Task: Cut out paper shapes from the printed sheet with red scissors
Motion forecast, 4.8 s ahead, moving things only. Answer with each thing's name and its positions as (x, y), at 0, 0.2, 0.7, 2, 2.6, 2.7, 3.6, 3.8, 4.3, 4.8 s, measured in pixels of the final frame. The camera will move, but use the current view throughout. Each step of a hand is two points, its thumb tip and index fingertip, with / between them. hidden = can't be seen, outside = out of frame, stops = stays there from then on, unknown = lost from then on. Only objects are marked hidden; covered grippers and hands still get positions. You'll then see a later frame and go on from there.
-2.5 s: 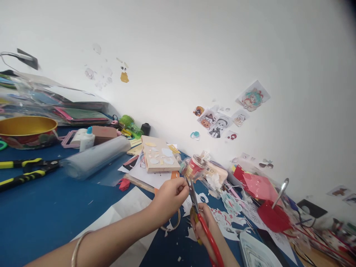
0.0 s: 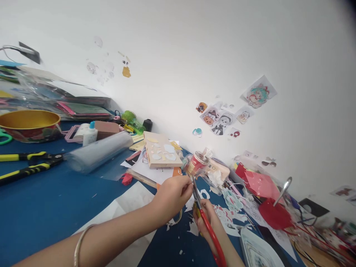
left hand: (190, 184)/(184, 193) (190, 184)/(184, 192) (188, 185)/(184, 192) (188, 187)/(185, 194) (190, 186)/(186, 194) (190, 186)/(186, 194) (192, 187)/(186, 196) (191, 188)/(188, 196) (193, 188)/(190, 197) (189, 184)/(188, 196)

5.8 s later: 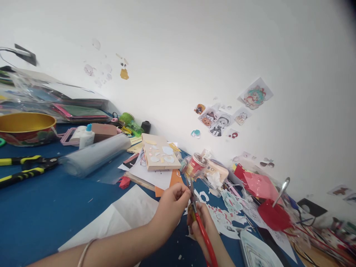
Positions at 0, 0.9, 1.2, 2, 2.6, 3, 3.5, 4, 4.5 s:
red and yellow scissors: (197, 215) (197, 215) (198, 216) (198, 216) (198, 213) (179, 230) stops
tiny paper cutout: (190, 190) (190, 189) (190, 189) (191, 189) (188, 182) (190, 190) (192, 199) (194, 208) (194, 207)
left hand: (191, 189)/(187, 200) (189, 191)/(188, 200) (190, 192)/(188, 201) (190, 190)/(187, 202) (187, 184)/(188, 194) (190, 193)/(190, 203) (190, 200)/(187, 208) (192, 205)/(189, 214) (191, 205)/(189, 213)
right hand: (193, 218)/(191, 210) (196, 221)/(191, 214) (197, 222)/(193, 213) (197, 224)/(193, 214) (191, 215)/(195, 213) (182, 229)/(183, 218) (196, 215)/(193, 209) (198, 211)/(195, 214) (198, 208)/(195, 215)

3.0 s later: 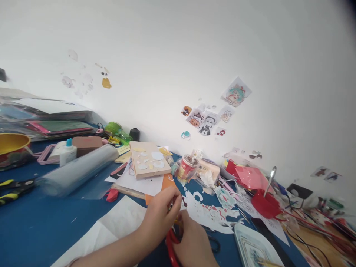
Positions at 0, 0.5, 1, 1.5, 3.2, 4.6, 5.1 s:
red and yellow scissors: (172, 236) (171, 237) (171, 237) (171, 237) (164, 233) hidden (201, 209)
tiny paper cutout: (179, 193) (182, 203) (185, 211) (186, 210) (168, 178) hidden hidden
left hand: (179, 196)/(179, 207) (180, 204)/(179, 212) (183, 208)/(181, 217) (182, 208)/(181, 217) (167, 185)/(168, 192) (183, 198)/(180, 211) (191, 201)/(188, 210)
right hand: (176, 234)/(176, 223) (188, 217)/(184, 212) (189, 213)/(187, 217) (189, 210)/(187, 218) (177, 258)/(169, 224) unknown

